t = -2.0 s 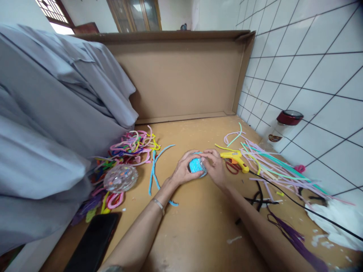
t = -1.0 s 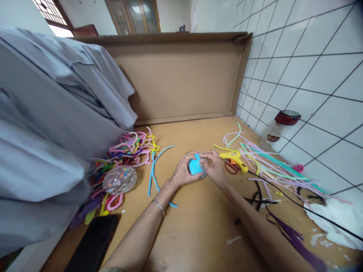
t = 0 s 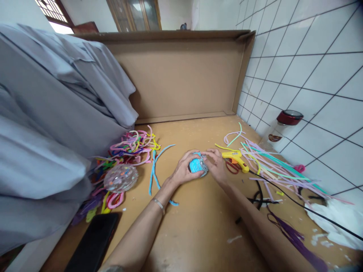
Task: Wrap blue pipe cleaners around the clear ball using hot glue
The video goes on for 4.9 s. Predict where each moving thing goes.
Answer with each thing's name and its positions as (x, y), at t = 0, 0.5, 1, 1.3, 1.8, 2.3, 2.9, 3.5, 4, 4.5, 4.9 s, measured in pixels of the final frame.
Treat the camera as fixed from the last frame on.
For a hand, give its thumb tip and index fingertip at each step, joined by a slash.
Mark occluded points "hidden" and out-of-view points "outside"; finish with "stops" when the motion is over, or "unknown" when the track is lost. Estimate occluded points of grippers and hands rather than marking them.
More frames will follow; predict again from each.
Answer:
yellow hot glue gun: (235, 157) (235, 157) (235, 157) (235, 157) (235, 157) (230, 155) (229, 147) (233, 151) (230, 153) (230, 154) (232, 156)
right hand: (204, 158)/(200, 154) (204, 161)/(197, 158) (204, 160)/(199, 160) (207, 161)/(198, 157) (212, 159)/(206, 157) (229, 159)/(240, 159) (228, 152)/(236, 150) (232, 155)/(240, 155) (230, 156)/(240, 156) (230, 156)/(241, 154) (215, 179)/(212, 178)

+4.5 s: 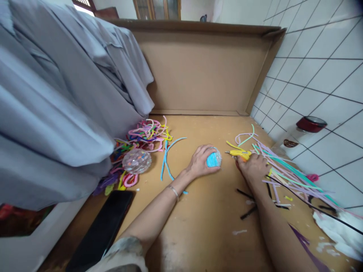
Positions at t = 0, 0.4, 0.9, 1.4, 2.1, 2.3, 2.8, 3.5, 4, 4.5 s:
yellow hot glue gun: (241, 154) (244, 156) (244, 156) (244, 156) (244, 156) (244, 156) (240, 154) (243, 145) (234, 148) (233, 149)
blue pipe cleaner: (169, 172) (169, 172) (169, 172) (201, 184) (206, 207) stops
left hand: (219, 169)/(217, 152) (220, 169)/(218, 153) (220, 170)/(218, 152) (220, 169)/(218, 154) (218, 167)/(216, 151) (216, 166)/(214, 152) (214, 163)/(208, 145) stops
right hand: (241, 155)/(252, 155) (228, 174)/(226, 173) (184, 193)/(183, 194) (199, 198)/(200, 193) (209, 195)/(209, 199) (224, 162)/(224, 166) (239, 156)/(250, 158) (241, 150)/(246, 152) (233, 153)/(237, 155) (232, 153)/(236, 154)

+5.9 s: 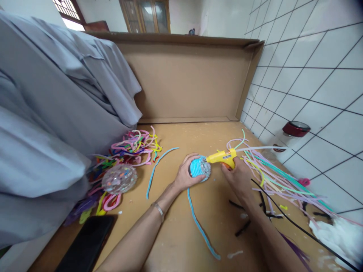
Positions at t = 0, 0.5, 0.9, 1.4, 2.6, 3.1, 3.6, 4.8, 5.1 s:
clear ball partly wrapped in blue: (200, 168) (200, 169) (200, 168) (201, 169) (200, 168) (200, 168) (200, 168) (190, 158) (182, 151)
yellow hot glue gun: (223, 157) (223, 157) (224, 157) (224, 157) (224, 157) (224, 157) (224, 157) (227, 163) (236, 165)
left hand: (205, 177)/(200, 158) (205, 177)/(201, 158) (206, 177)/(201, 158) (206, 177)/(201, 158) (206, 177)/(201, 158) (206, 177)/(201, 158) (205, 176)/(200, 158) (194, 161)/(182, 146) (187, 154)/(172, 140)
right hand: (224, 162)/(228, 164) (224, 162)/(227, 164) (224, 163)/(228, 164) (225, 163)/(228, 164) (225, 163)/(228, 164) (225, 163)/(228, 163) (225, 163)/(229, 165) (230, 162)/(232, 163) (194, 172)/(189, 170)

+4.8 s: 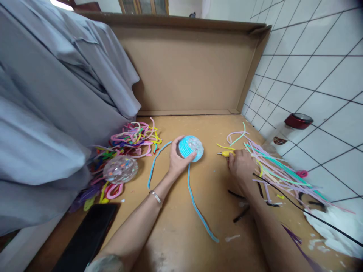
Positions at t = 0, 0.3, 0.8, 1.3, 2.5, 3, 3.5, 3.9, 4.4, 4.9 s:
clear ball partly wrapped in blue: (191, 149) (183, 142) (195, 153) (199, 159) stops
yellow hot glue gun: (228, 154) (236, 156) stops
blue pipe cleaner: (196, 207) (196, 207) (198, 210) (218, 205) (212, 205) (211, 204) (214, 202) (218, 203) (220, 205) (220, 207)
left hand: (195, 152)/(183, 137) (187, 145)/(173, 131) (199, 158)/(191, 142) (203, 164)/(199, 148) (202, 167)/(202, 153) stops
right hand: (230, 154)/(232, 155) (194, 163)/(189, 162) (200, 183)/(196, 182) (208, 174)/(204, 170) (206, 167)/(201, 166) stops

